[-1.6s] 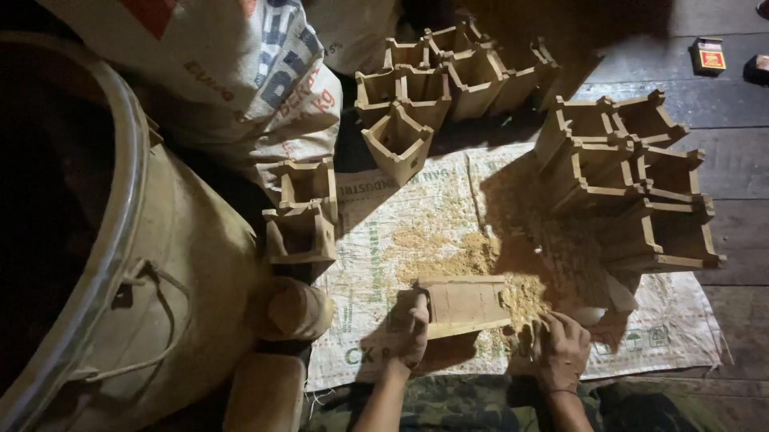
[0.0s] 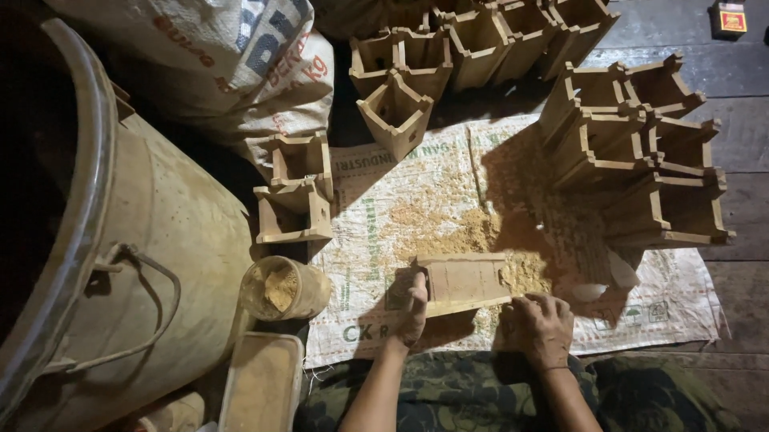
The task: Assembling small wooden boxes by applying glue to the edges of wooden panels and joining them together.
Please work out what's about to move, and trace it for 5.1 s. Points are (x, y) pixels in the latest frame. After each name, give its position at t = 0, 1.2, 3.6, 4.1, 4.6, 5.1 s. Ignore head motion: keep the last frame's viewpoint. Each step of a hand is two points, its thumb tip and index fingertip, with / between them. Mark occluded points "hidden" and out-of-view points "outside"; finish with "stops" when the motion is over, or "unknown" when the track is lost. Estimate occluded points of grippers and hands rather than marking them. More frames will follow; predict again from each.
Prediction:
left hand: (413, 290)/(419, 272) (419, 285)/(421, 274) (411, 297)/(403, 282) (420, 295)/(426, 279) stops
right hand: (510, 311)/(515, 303) (498, 308)/(499, 304) (527, 313)/(526, 301) (483, 304)/(491, 297) (487, 278)/(491, 272) (541, 309)/(546, 292)

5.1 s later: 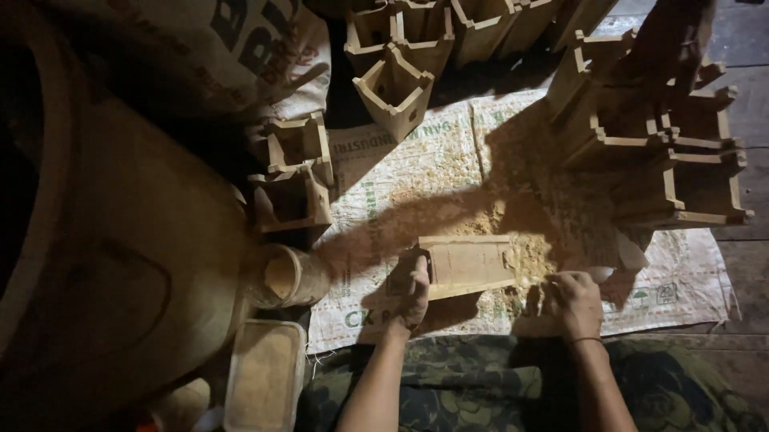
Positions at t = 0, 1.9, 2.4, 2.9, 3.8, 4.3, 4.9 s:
small wooden box: (466, 265) (472, 265) (472, 265) (471, 262) (471, 270) (448, 282) (459, 291)
small white glue bottle: (598, 275) (598, 275) (598, 275) (598, 275) (598, 275) (593, 271) (596, 325)
left hand: (423, 275)/(426, 261) (416, 281)/(425, 261) (420, 278)/(432, 257) (417, 275)/(430, 256) (406, 271)/(423, 251) (424, 312)/(405, 285) (411, 312)/(415, 285)
right hand: (544, 292)/(549, 275) (530, 288)/(533, 282) (530, 292)/(524, 288) (445, 292)/(447, 289) (493, 328)/(474, 311) (576, 276)/(598, 268) (578, 322)/(581, 307)

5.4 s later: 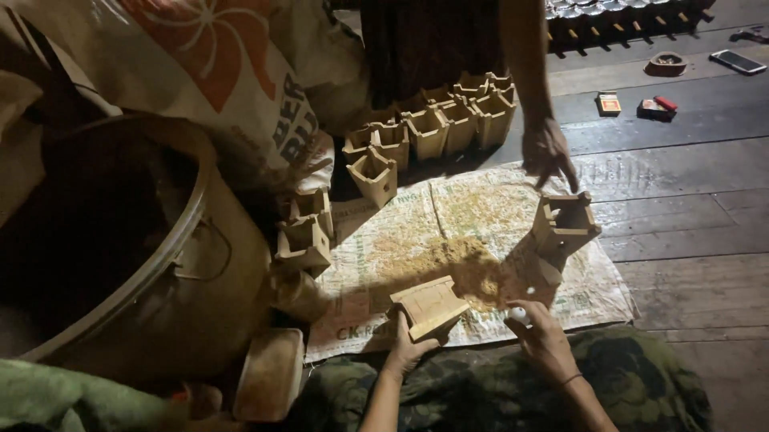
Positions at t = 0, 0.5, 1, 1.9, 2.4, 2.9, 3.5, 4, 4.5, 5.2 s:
small wooden box: (430, 307) (430, 305) (446, 307) (444, 302) (444, 305) (445, 303) (445, 303) (446, 305) (444, 303) (450, 300)
small white glue bottle: (518, 316) (506, 324) (499, 314) (466, 334) (463, 341) (463, 334) (459, 332) (455, 335) (469, 334) (447, 326)
left hand: (438, 338)/(400, 306) (435, 332)/(404, 300) (447, 338)/(414, 309) (444, 331)/(419, 305) (443, 333)/(415, 311) (442, 335)/(416, 311) (446, 327)/(415, 309) (441, 327)/(414, 311) (443, 331)/(414, 310) (438, 320)/(424, 296)
right hand: (507, 322)/(508, 307) (496, 332)/(496, 318) (494, 326)/(500, 310) (462, 343)/(468, 330) (465, 349)/(467, 340) (465, 345)/(465, 329) (462, 341)/(459, 323) (462, 345)/(458, 329) (473, 343)/(470, 328) (453, 332)/(445, 318)

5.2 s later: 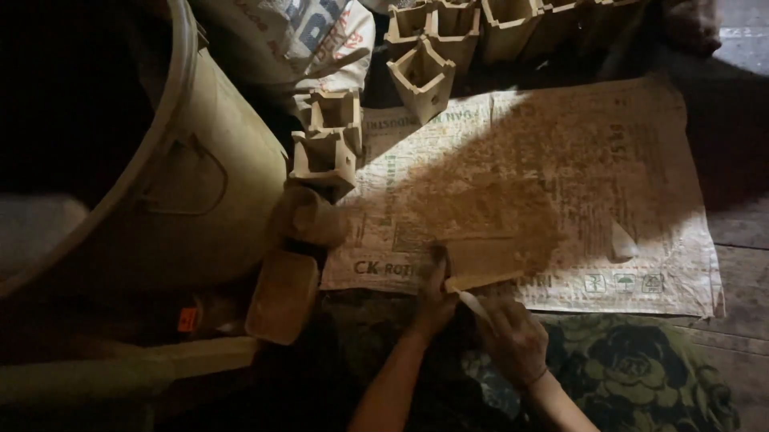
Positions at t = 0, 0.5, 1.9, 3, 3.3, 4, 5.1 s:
left hand: (463, 283)/(452, 250) (458, 291)/(444, 258) (454, 294)/(445, 260) (455, 291)/(445, 260) (448, 293)/(443, 260) (451, 293)/(444, 261) (458, 291)/(442, 260)
right hand: (480, 310)/(473, 294) (480, 310)/(483, 294) (472, 314)/(465, 301) (470, 313)/(465, 303) (469, 314)/(465, 303) (473, 314)/(468, 302) (496, 308)/(485, 299)

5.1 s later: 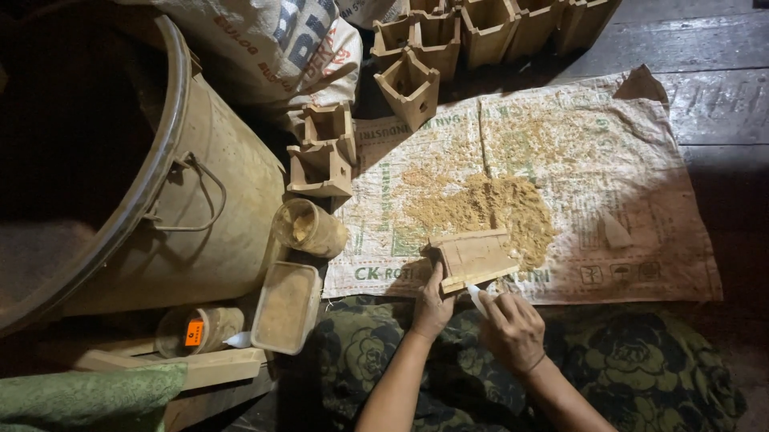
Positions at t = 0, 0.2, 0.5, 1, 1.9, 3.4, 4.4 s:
small white glue bottle: (479, 300) (483, 298) (486, 297) (494, 294) (514, 290) (525, 286) (507, 298)
right hand: (491, 304)/(479, 295) (487, 302)/(484, 294) (495, 302)/(488, 292) (502, 295)/(498, 290) (517, 292)/(518, 283) (534, 284)/(528, 281) (507, 302)/(512, 290)

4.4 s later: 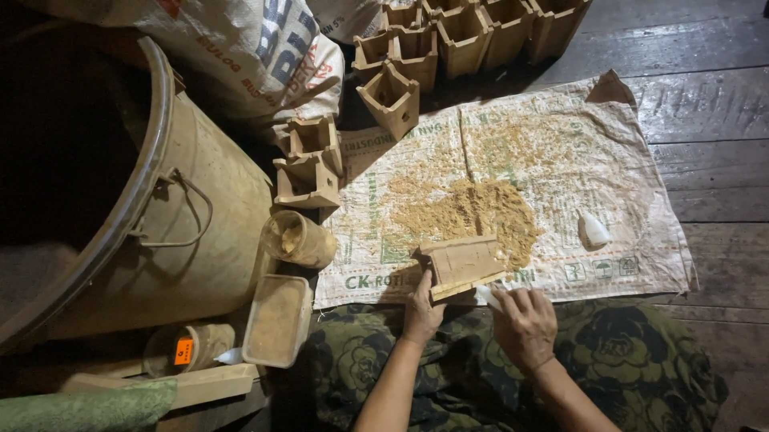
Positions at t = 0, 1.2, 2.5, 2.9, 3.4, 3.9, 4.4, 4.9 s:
small wooden box: (463, 266) (462, 265) (424, 232) (420, 234) (419, 234) (414, 232) (412, 232) (405, 235)
small white glue bottle: (493, 299) (497, 293) (580, 250) (571, 255) (572, 255) (575, 252) (593, 242) (590, 242)
left hand: (445, 298)/(428, 270) (446, 298)/(427, 269) (419, 260)/(427, 225) (437, 276)/(421, 236) (437, 280)/(422, 238) (427, 277)/(413, 237) (427, 275)/(409, 234) (417, 271)/(398, 239)
right hand: (492, 303)/(497, 291) (498, 290)/(503, 288) (575, 259)/(587, 223) (567, 262)/(574, 240) (581, 264)/(584, 244) (589, 258)/(593, 238) (595, 254)/(599, 237) (595, 248)/(600, 236)

